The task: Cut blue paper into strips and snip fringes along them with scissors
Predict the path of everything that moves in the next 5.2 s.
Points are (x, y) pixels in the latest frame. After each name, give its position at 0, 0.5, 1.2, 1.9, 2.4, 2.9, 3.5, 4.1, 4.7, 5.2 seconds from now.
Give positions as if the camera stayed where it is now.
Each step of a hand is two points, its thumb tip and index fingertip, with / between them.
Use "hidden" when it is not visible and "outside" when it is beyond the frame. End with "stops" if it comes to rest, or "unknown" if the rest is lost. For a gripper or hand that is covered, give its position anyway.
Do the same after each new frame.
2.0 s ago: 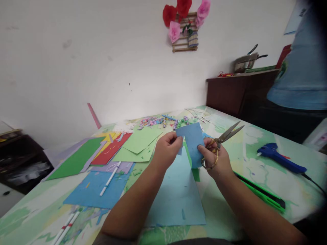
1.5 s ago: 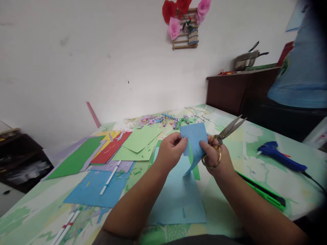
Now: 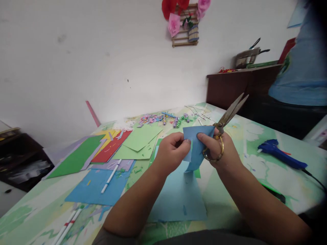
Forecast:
gold-handled scissors: (220, 127) (205, 114) (186, 133) (183, 131) (183, 132) (184, 134) (184, 133) (183, 135) stops
long L-shaped blue paper: (197, 148) (195, 148) (196, 168) stops
small blue paper strip: (187, 150) (181, 143) (176, 132) (169, 130) (169, 131) stops
left hand: (188, 141)/(185, 148) (185, 135)/(180, 138) (179, 131)/(182, 136) (173, 129)/(175, 133) (175, 131)/(177, 134) (174, 131)/(176, 138) (176, 131)/(177, 138) (174, 133)/(177, 140) stops
right hand: (199, 133)/(202, 135) (191, 119)/(190, 125) (182, 146)/(187, 142) (177, 145)/(186, 138) (178, 146)/(186, 139) (178, 146)/(189, 140) (179, 146)/(190, 139) (178, 150)/(190, 143) (177, 150)/(190, 143) (177, 152)/(186, 141)

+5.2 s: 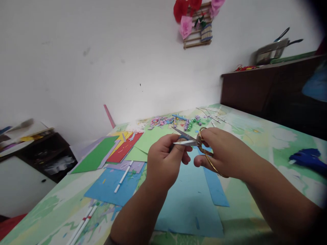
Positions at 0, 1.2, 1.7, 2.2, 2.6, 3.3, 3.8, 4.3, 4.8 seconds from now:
left hand: (185, 140)/(189, 145) (184, 141)/(188, 152) (186, 142)/(190, 157) (187, 142)/(190, 152) (183, 143)/(186, 158) (186, 144)/(190, 154) (184, 144)/(188, 156) (184, 145)/(186, 160) (186, 146)/(187, 162)
right hand: (190, 160)/(199, 148) (192, 162)/(204, 148) (191, 165)/(206, 154) (191, 162)/(208, 152) (192, 162)/(207, 152) (191, 162)/(208, 156) (191, 160)/(209, 154) (195, 163)/(206, 154) (192, 164)/(206, 158)

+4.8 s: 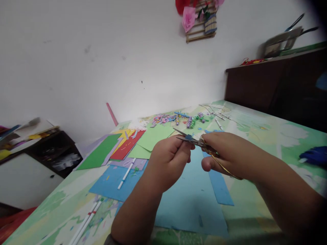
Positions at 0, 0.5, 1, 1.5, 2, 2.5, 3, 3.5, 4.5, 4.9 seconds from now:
left hand: (189, 143)/(190, 159) (189, 141)/(193, 149) (191, 140)/(194, 152) (191, 140)/(195, 152) (187, 139)/(192, 146) (187, 139)/(191, 148) (187, 138)/(191, 146) (187, 139)/(189, 153) (187, 143)/(191, 151) (188, 140)/(191, 151)
right hand: (196, 162)/(210, 156) (195, 160)/(216, 152) (199, 165)/(208, 154) (198, 161)/(215, 154) (199, 159)/(215, 151) (197, 159)/(207, 152) (196, 156)/(215, 152) (196, 162)/(215, 152) (193, 160)/(213, 155) (197, 162)/(211, 154)

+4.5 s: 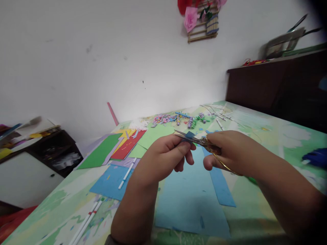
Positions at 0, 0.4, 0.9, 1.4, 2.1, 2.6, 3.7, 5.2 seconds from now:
right hand: (196, 161)/(216, 155) (200, 163)/(213, 154) (200, 166)/(214, 155) (198, 163)/(218, 154) (198, 166)/(210, 156) (197, 167)/(208, 159) (198, 163)/(211, 157) (197, 163)/(215, 153)

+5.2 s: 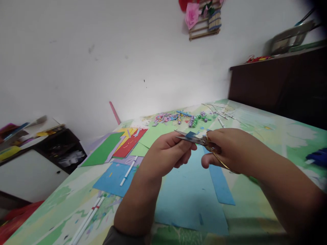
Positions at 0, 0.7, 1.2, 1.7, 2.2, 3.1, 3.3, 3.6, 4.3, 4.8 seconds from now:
small blue paper strip: (190, 136) (191, 133) (192, 134) (192, 135) (193, 136) (197, 139) (195, 137) (194, 133) (196, 136) (196, 136)
left hand: (192, 138)/(194, 150) (189, 140)/(191, 153) (192, 138)/(193, 151) (191, 141)/(196, 152) (193, 140)/(195, 155) (196, 142)/(198, 155) (195, 140)/(197, 152) (191, 140)/(196, 152) (193, 142)/(200, 154) (193, 143)/(199, 156)
right hand: (195, 161)/(213, 151) (197, 162)/(211, 153) (195, 159)/(213, 153) (196, 167)/(208, 156) (196, 169)/(206, 155) (198, 164)/(209, 153) (198, 162)/(212, 151) (199, 161)/(209, 150) (204, 171)/(206, 155) (201, 171)/(204, 158)

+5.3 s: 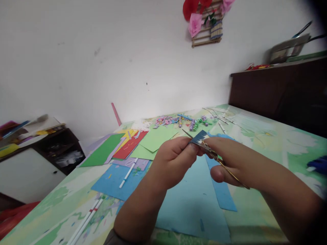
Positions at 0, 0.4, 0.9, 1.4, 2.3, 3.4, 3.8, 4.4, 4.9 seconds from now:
gold-handled scissors: (209, 150) (208, 149) (205, 148) (206, 148) (206, 146) (204, 147) stops
small blue paper strip: (199, 137) (198, 135) (197, 137) (195, 134) (198, 134) (197, 131) (190, 128) (199, 133) (198, 134)
left hand: (196, 145)/(201, 157) (197, 142)/(203, 154) (195, 143)/(199, 156) (192, 141)/(195, 157) (192, 140)/(196, 152) (191, 139)/(194, 150) (187, 137)/(187, 155) (192, 141)/(191, 161) (192, 141)/(193, 158)
right hand: (209, 176)/(203, 157) (200, 168)/(208, 160) (198, 165)/(206, 160) (199, 164)/(203, 157) (198, 162)/(207, 156) (194, 164)/(208, 161) (195, 168)/(201, 158) (196, 170)/(202, 159) (195, 165)/(201, 158)

